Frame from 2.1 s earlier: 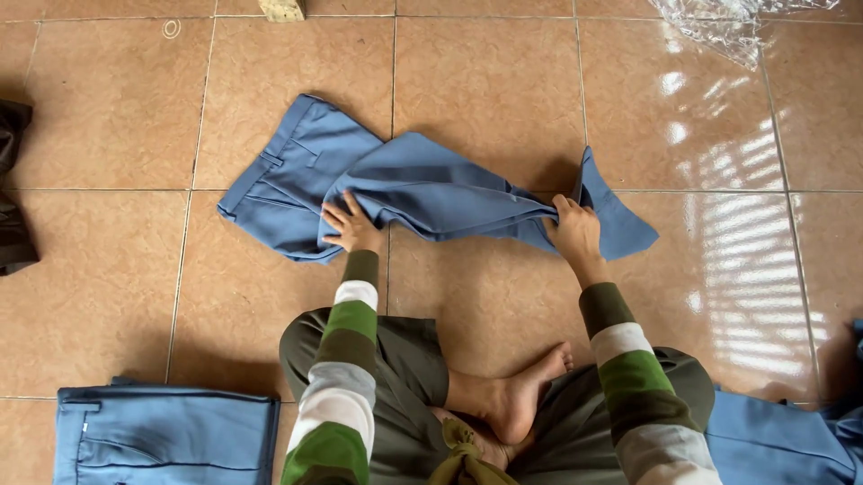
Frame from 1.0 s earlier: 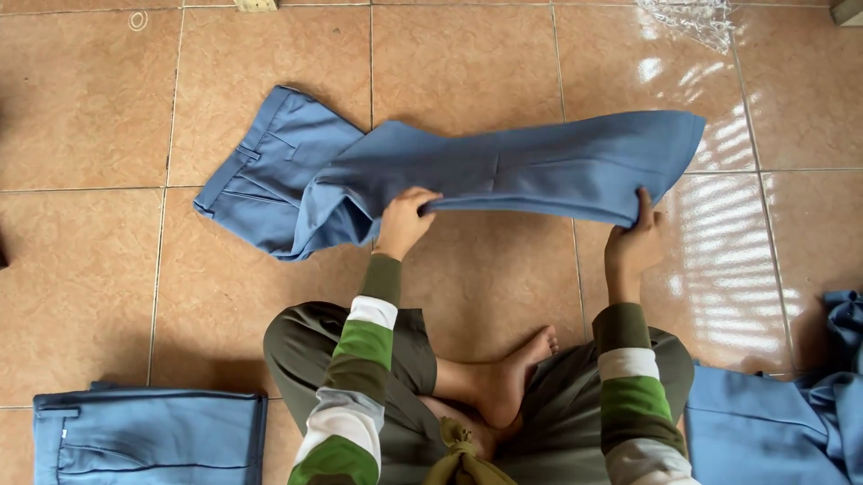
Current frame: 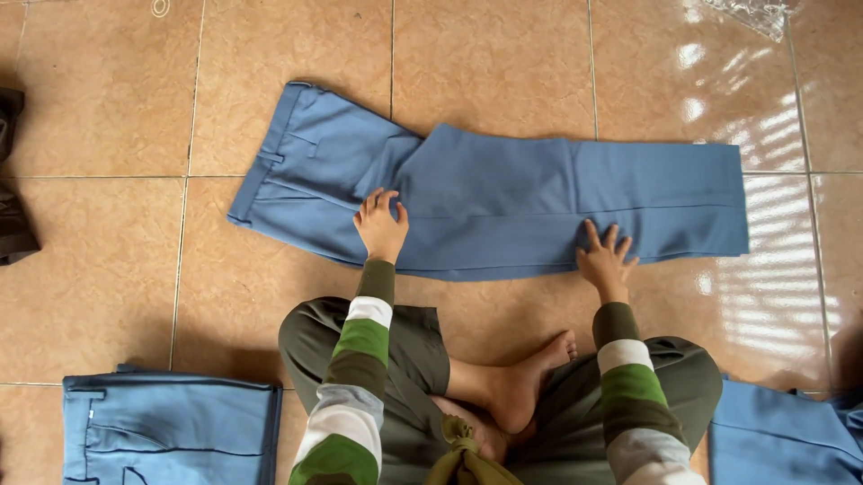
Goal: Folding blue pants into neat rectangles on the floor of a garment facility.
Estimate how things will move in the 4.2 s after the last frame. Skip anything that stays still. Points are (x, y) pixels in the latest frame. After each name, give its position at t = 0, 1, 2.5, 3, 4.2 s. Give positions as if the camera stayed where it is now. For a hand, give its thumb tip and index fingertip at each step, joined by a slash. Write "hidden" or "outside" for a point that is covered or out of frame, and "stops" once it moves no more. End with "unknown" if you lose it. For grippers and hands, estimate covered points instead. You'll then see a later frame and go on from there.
blue pants: (458, 199) (428, 183) (419, 181) (422, 190) (423, 192)
left hand: (399, 206)/(396, 195) (441, 227)/(423, 198) (434, 239)/(432, 239) (439, 268)/(435, 252) (444, 212)/(412, 179)
right hand: (579, 250)/(590, 222) (541, 236)/(560, 210) (589, 233)/(586, 229) (575, 260)/(588, 256) (498, 211)/(509, 185)

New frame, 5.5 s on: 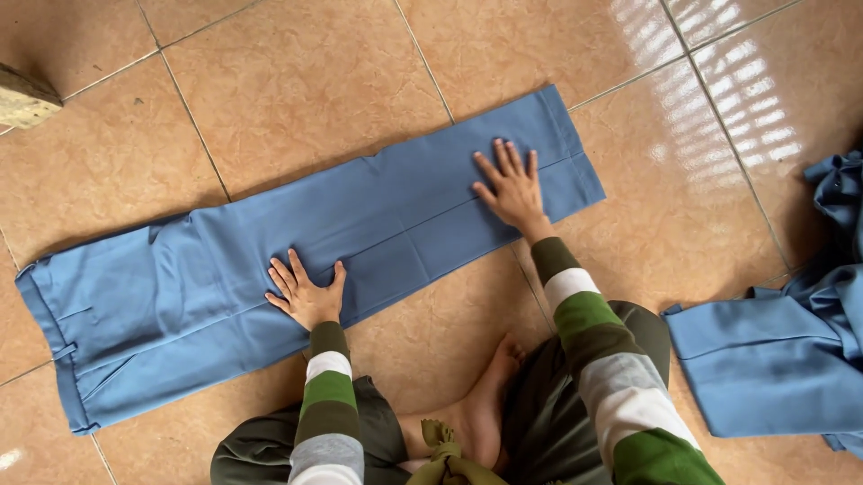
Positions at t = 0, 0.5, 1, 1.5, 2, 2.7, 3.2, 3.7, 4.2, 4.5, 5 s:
blue pants: (317, 249) (302, 256) (280, 269) (262, 280) (257, 279) (305, 274) (353, 247) (330, 253) (315, 264) stops
left hand: (339, 265)/(291, 249) (338, 264)/(291, 250) (336, 266)/(289, 252) (336, 267)/(289, 252) (335, 270)/(288, 256) (386, 271)/(343, 252) (393, 281)/(373, 254) (382, 283)/(351, 257) (372, 288)/(339, 266) (363, 283)/(348, 262) (363, 281)/(341, 259)
right hand: (474, 186)/(476, 154) (548, 159)/(567, 146) (449, 201)/(463, 169) (394, 234)/(401, 200) (378, 254)/(380, 218) (424, 242)/(429, 207) (486, 215)/(492, 185) (396, 247)/(403, 222) (348, 268)/(350, 246) (383, 269)/(377, 241) (439, 223)/(459, 185)

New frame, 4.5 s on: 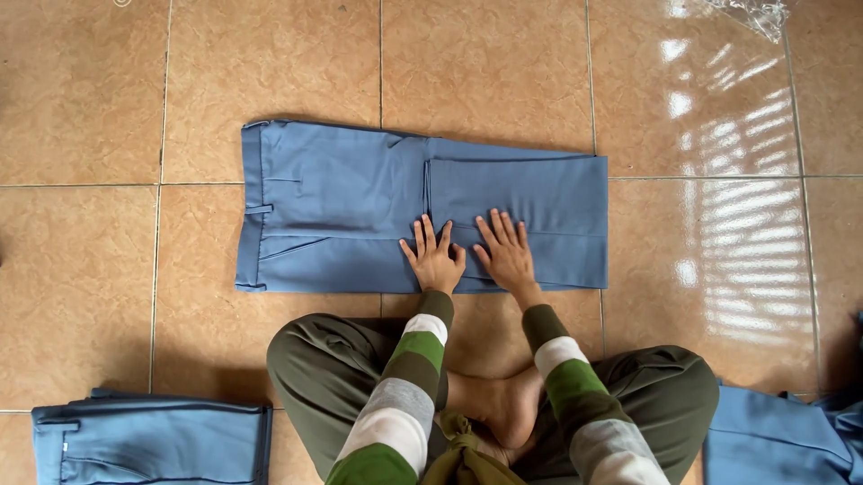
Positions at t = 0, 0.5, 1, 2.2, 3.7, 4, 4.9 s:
blue pants: (422, 210) (424, 212) (424, 212) (424, 212) (440, 204) (493, 206) (502, 208)
left hand: (453, 245)/(451, 221) (453, 244)/(447, 215) (452, 247)/(443, 215) (451, 245)/(442, 214) (466, 253)/(450, 219) (443, 239)/(416, 206) (446, 225)/(438, 208)
right hand: (479, 241)/(484, 214) (544, 224)/(577, 200) (490, 219)/(492, 191) (558, 218)/(571, 193) (541, 231)/(554, 207) (594, 237)/(608, 214) (519, 206)/(533, 188)

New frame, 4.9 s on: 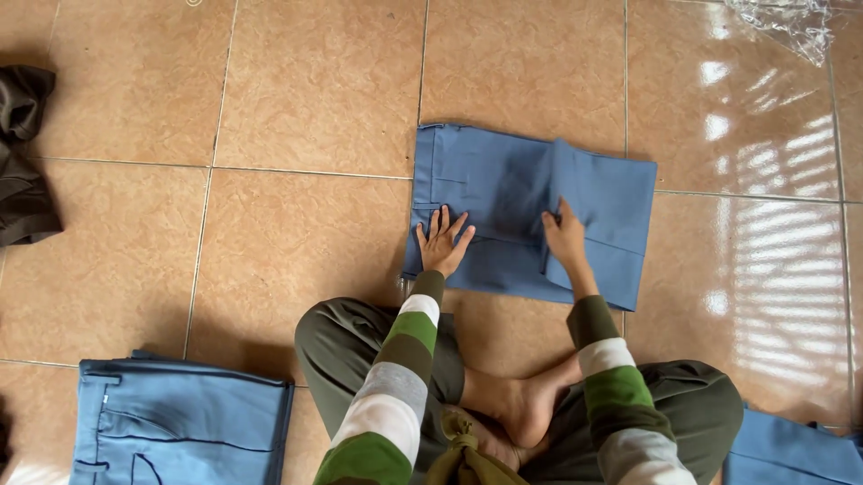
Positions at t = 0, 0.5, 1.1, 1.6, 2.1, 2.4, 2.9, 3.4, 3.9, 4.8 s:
blue pants: (529, 216) (506, 215) (502, 212) (519, 202) (523, 214) stops
left hand: (473, 229)/(465, 213) (432, 209)/(414, 219) (455, 231)/(431, 195) (481, 234)/(464, 200) (486, 246)/(474, 218) stops
right hand: (546, 214)/(561, 198) (430, 221)/(434, 197) (499, 252)/(503, 211) (496, 237)/(529, 210) (501, 244)/(517, 216) (557, 244)/(571, 219) (488, 238)/(502, 206) (585, 232)/(606, 211) (503, 230)/(520, 200) (489, 218)/(504, 187)

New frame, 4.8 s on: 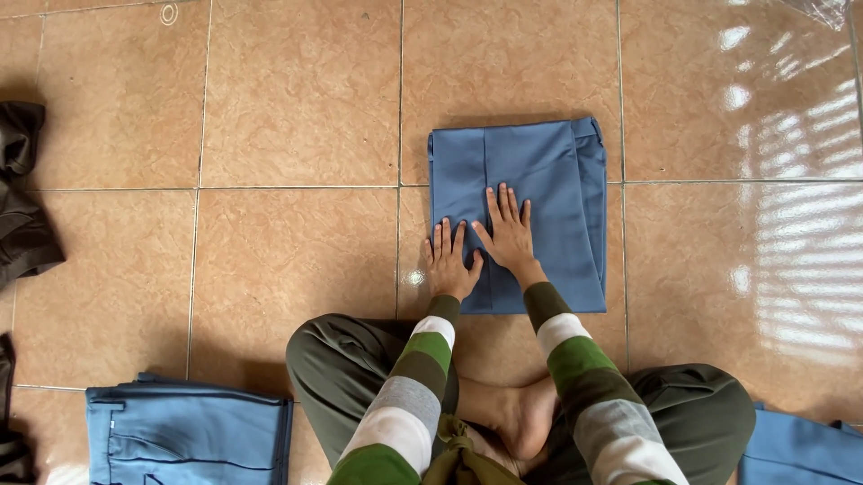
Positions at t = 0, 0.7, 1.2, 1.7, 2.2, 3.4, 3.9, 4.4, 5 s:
blue pants: (518, 216) (518, 216) (518, 225) (629, 191) (537, 229) (525, 219) (525, 222) (534, 226) (482, 207)
left hand: (477, 252)/(463, 221) (477, 252)/(462, 221) (479, 253)/(466, 222) (567, 251)/(576, 236) (447, 239)/(435, 222) (499, 212)/(484, 180) (450, 214)/(426, 212) (495, 206)/(469, 208) (425, 203)/(418, 201)
right hand: (477, 220)/(490, 187) (569, 219)/(598, 198) (565, 239)/(584, 219) (600, 220)/(610, 176) (456, 247)/(465, 217) (546, 213)/(574, 183) (590, 224)/(612, 234) (575, 217)/(597, 210) (532, 196)/(560, 180)

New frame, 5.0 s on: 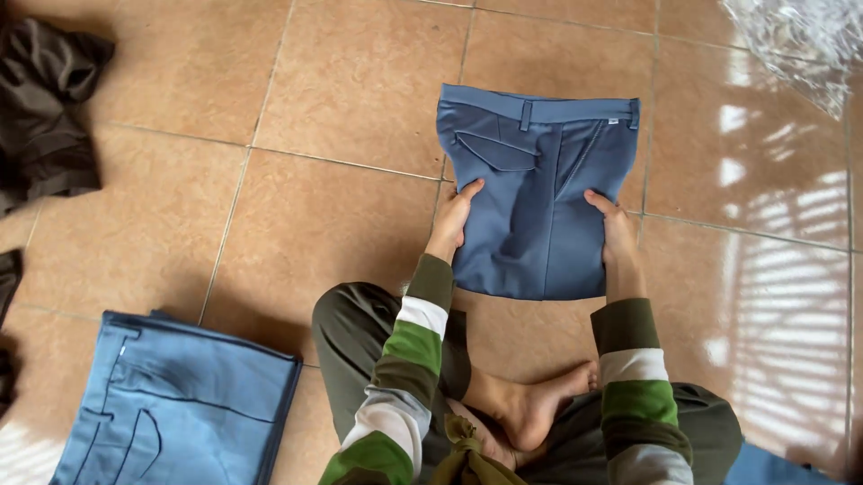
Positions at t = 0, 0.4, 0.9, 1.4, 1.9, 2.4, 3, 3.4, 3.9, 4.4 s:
blue pants: (535, 193) (427, 187) (235, 277) (203, 424) (177, 444) stops
left hand: (488, 177)/(474, 180) (374, 195)/(372, 195) (193, 320)/(199, 314) (196, 475)/(199, 482) (206, 435)/(161, 448) (204, 434)/(159, 466) (205, 436)/(158, 471) (211, 399)/(161, 430) (261, 249)/(219, 245) (397, 202)/(370, 180)
right hand: (581, 193)/(601, 188) (473, 178)/(495, 163) (280, 238)/(300, 211) (229, 372)/(244, 339) (197, 419)/(176, 388) (234, 389)/(214, 354) (220, 389)/(204, 353) (230, 368)/(205, 336) (281, 259)/(264, 219) (414, 208)/(436, 172)

